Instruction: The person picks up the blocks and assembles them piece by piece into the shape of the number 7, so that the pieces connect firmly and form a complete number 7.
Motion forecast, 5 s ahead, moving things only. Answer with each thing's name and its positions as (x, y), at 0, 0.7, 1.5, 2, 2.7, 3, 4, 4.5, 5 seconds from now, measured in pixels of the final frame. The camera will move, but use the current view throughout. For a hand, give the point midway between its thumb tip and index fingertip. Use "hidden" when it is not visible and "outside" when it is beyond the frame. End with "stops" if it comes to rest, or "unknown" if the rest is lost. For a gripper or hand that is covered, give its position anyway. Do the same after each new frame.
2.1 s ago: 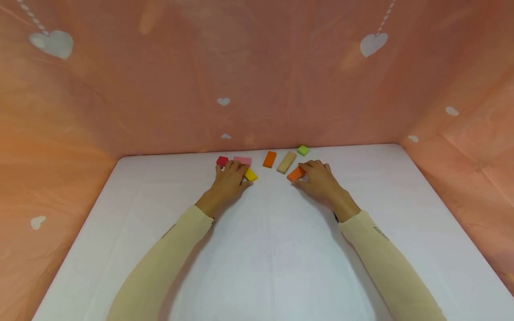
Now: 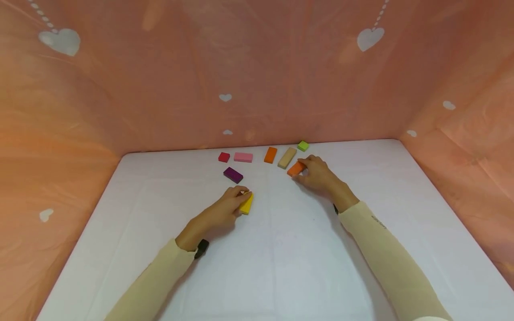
yellow block: (247, 204) (250, 218) (253, 221) (254, 221) (253, 221) (251, 222) stops
orange block: (296, 169) (296, 169) (296, 169) (296, 169) (282, 178) (269, 189) (256, 203) stops
left hand: (243, 202) (247, 217) (250, 221) (252, 222) (250, 222) (249, 222) (245, 225) (250, 218) (250, 219)
right hand: (293, 170) (294, 170) (293, 170) (293, 169) (278, 177) (265, 190) (254, 204) (275, 177) (270, 166)

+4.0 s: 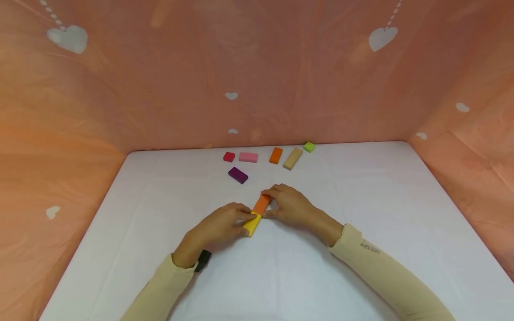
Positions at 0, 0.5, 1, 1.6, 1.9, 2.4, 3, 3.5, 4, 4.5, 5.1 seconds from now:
orange block: (276, 155) (276, 155) (276, 155) (275, 156) (274, 156) (274, 158) (274, 167) (272, 183) (268, 191) stops
right hand: (259, 205) (281, 178) (276, 166) (270, 156) (269, 157) (270, 157) (269, 167) (268, 182) (264, 191) stops

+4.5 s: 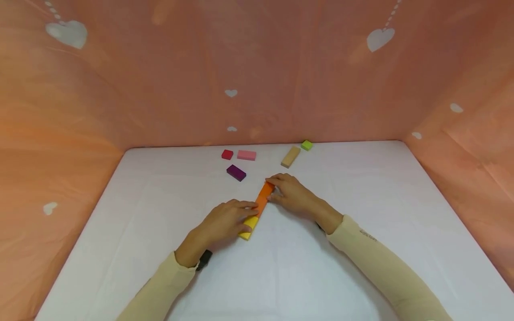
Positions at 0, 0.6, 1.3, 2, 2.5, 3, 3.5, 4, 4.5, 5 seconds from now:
long natural wood block: (291, 157) (291, 157) (291, 157) (291, 157) (291, 157) (288, 160) (289, 158) (287, 159) (279, 168) (276, 174)

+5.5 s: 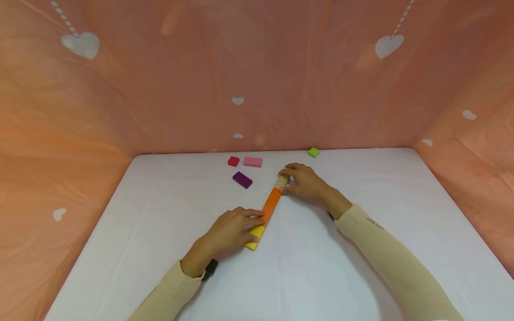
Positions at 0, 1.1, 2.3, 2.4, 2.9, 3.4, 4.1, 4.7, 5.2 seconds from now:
small lime green block: (313, 152) hidden (309, 157) (306, 159) (294, 163) stops
left hand: (259, 231) (259, 232) (259, 232) (259, 232) (260, 232) (260, 232) (260, 231) (257, 219) (240, 179)

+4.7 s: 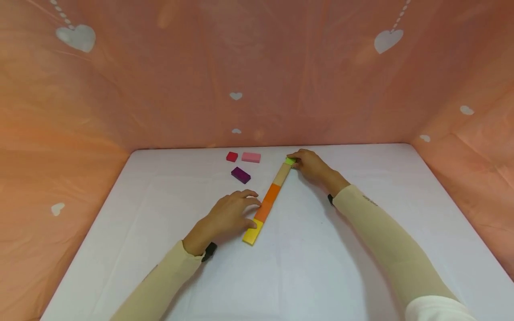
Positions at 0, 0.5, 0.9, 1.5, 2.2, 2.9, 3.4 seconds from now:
pink block: (251, 157) (251, 157) (251, 157) (251, 157) (254, 159) (268, 156) (276, 157)
left hand: (256, 215) (238, 175) (240, 176) (243, 170) (249, 158) (264, 156) (270, 158)

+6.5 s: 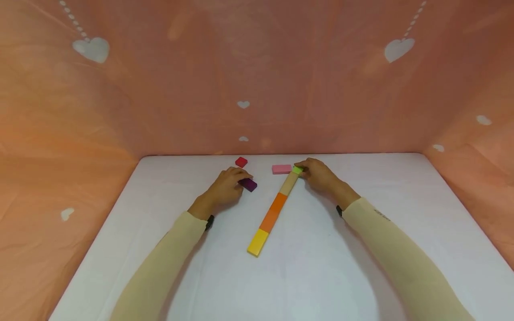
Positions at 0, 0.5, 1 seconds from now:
purple block: (248, 185) (250, 179) (255, 165)
left hand: (244, 182) (246, 179) (251, 165)

